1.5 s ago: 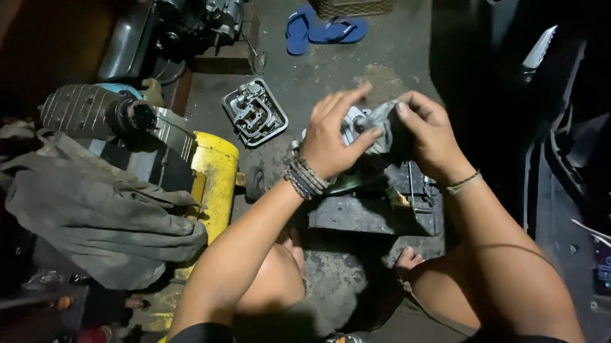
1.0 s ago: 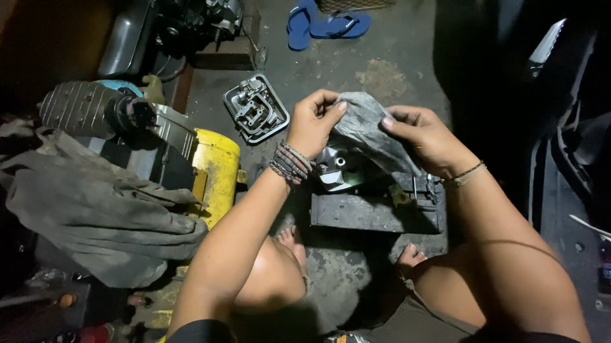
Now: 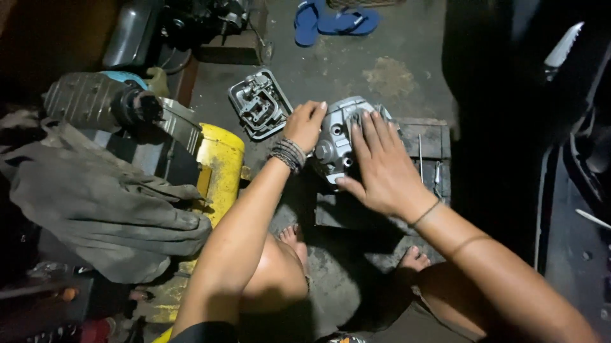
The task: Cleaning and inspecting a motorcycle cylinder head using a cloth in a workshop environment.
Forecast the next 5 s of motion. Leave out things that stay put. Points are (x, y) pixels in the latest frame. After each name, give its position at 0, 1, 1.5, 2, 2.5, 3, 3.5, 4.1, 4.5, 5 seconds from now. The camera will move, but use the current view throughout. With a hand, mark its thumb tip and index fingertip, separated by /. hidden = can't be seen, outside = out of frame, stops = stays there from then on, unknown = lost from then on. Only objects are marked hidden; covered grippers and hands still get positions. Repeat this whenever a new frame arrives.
small grey cleaning cloth: (368, 116) (339, 104) (351, 99) (350, 133) (348, 128) (354, 120) (357, 121) (363, 142) (354, 134) (357, 141)
left hand: (325, 103)/(323, 110) (306, 98)/(315, 99) (315, 94)/(320, 100) (316, 95)/(323, 101) (315, 95)/(321, 103) (320, 96)/(321, 103) (318, 96)/(319, 101) (321, 100)/(319, 100) (321, 103)/(316, 98) (326, 104)/(319, 99)
right hand: (337, 182)/(356, 126) (313, 156)/(326, 111) (336, 140)/(345, 103) (344, 181)/(335, 144) (324, 184)/(333, 130) (324, 183)/(335, 124) (323, 183)/(343, 121) (335, 208)/(353, 143) (334, 194)/(339, 133) (335, 203)/(331, 143)

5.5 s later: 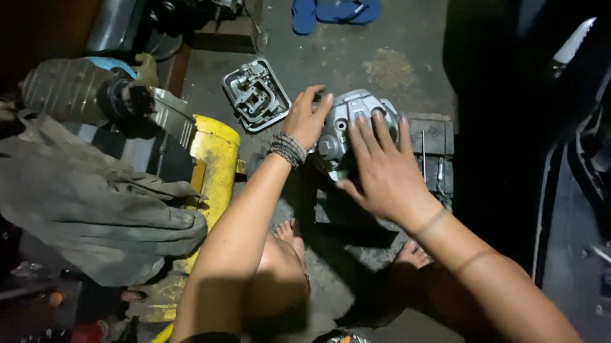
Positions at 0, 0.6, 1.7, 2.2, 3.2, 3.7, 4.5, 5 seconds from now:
small grey cleaning cloth: (368, 124) (371, 114) (374, 123) (374, 110) (370, 106) (364, 122) (346, 129) (338, 142)
right hand: (340, 184)/(352, 123) (336, 169)/(351, 108) (340, 182)/(353, 124) (342, 171)/(356, 106) (332, 166)/(351, 106) (327, 189)/(339, 125) (319, 193)/(326, 131) (314, 216)/(319, 149)

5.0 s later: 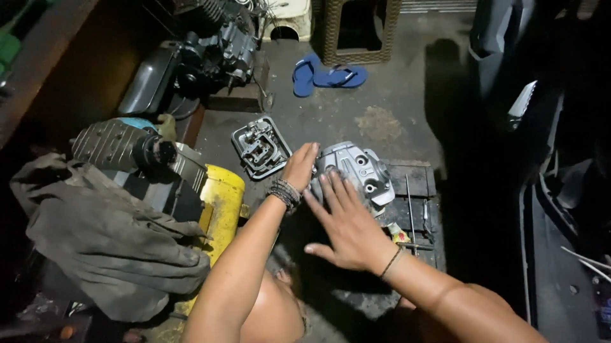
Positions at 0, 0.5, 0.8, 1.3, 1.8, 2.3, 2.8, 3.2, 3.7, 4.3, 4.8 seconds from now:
small grey cleaning cloth: (323, 184) (324, 176) (324, 176) (319, 182) (316, 174) (316, 170) (315, 176) (354, 189) (356, 159) (358, 155) (351, 150)
left hand: (316, 143)/(318, 145) (316, 141)/(317, 142) (317, 140)/(312, 143) (317, 139)/(318, 140) (309, 138)/(317, 142) (309, 139)/(319, 142) (311, 138)/(319, 140) (313, 137)/(311, 139) (349, 153)/(347, 137) (333, 147)/(332, 136) (316, 136)/(317, 123)
right hand: (305, 252)/(307, 191) (304, 240)/(310, 181) (308, 234)/(315, 178) (309, 238)/(308, 189) (307, 221)/(303, 173) (306, 218)/(304, 168) (312, 223)/(303, 175) (360, 184)/(348, 159) (368, 169)/(364, 141) (387, 144)/(388, 134) (400, 134)/(398, 129)

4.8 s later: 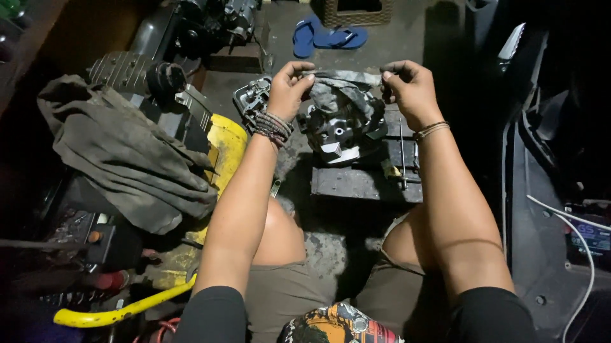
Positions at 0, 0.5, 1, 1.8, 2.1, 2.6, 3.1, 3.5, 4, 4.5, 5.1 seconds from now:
small grey cleaning cloth: (342, 91) (338, 93) (367, 61) (352, 82) (353, 84) (342, 76) (337, 103) (338, 100) (332, 97) (337, 112) (332, 127)
left hand: (311, 80)/(313, 68) (328, 79)/(336, 60) (347, 72)/(342, 74) (336, 80)/(332, 86) (331, 80)/(330, 78) (299, 66)/(299, 55) (307, 88)/(299, 70) (338, 123)/(326, 93) (329, 123)/(324, 102) (322, 115)/(324, 97) (325, 136)/(324, 111)
right hand: (386, 76)/(384, 72) (357, 94)/(360, 86) (378, 66)/(383, 62) (370, 72)/(369, 74) (376, 66)/(372, 70) (400, 60)/(396, 64) (390, 84)/(395, 77) (354, 104)/(355, 88) (352, 102)/(349, 93) (359, 110)/(366, 100) (358, 122)/(357, 124)

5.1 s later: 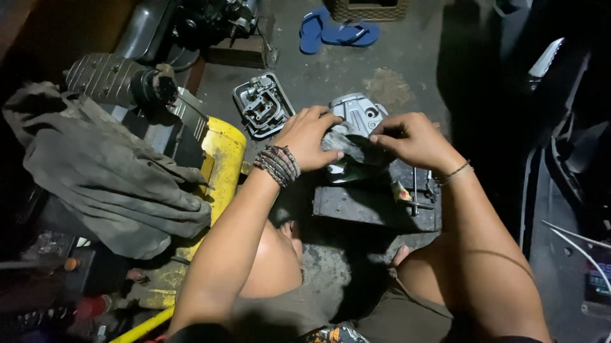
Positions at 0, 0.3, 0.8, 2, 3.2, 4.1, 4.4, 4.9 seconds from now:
small grey cleaning cloth: (347, 143) (350, 138) (355, 141) (351, 141) (376, 143) (355, 148) (355, 150) (352, 154)
left hand: (340, 154)/(339, 123) (333, 133)/(329, 128) (346, 139)/(353, 125) (344, 150)/(348, 128) (369, 157)/(354, 116) (339, 187)/(336, 133) (336, 187)/(338, 134) (324, 193)/(343, 140)
right hand: (378, 141)/(377, 142) (379, 118)/(380, 119) (371, 121)/(378, 103) (363, 118)/(374, 98) (411, 111)/(424, 98) (405, 113)/(414, 101) (404, 111)/(412, 98) (422, 113)/(428, 98)

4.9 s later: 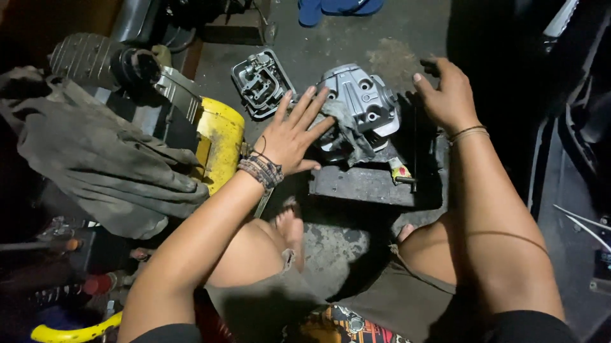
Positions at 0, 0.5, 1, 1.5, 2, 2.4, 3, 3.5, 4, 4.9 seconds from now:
small grey cleaning cloth: (346, 129) (336, 131) (362, 128) (360, 128) (332, 148) (337, 128) (439, 98) (410, 94) (398, 86) (412, 82)
left hand: (317, 169)/(334, 113) (310, 181)/(329, 129) (348, 169)/(367, 113) (347, 168)/(367, 116) (301, 136)/(295, 140) (332, 132)/(331, 127) (316, 92)/(310, 73) (331, 145)/(306, 84) (333, 136)/(312, 89) (337, 108)/(323, 86)
right hand: (420, 81)/(427, 64) (418, 77)/(426, 65) (416, 76)/(421, 60) (409, 83)/(415, 69) (407, 93)/(413, 76) (351, 151)/(351, 109) (444, 106)/(443, 99) (404, 99)/(412, 94) (398, 87)/(387, 85) (412, 84)/(401, 92)

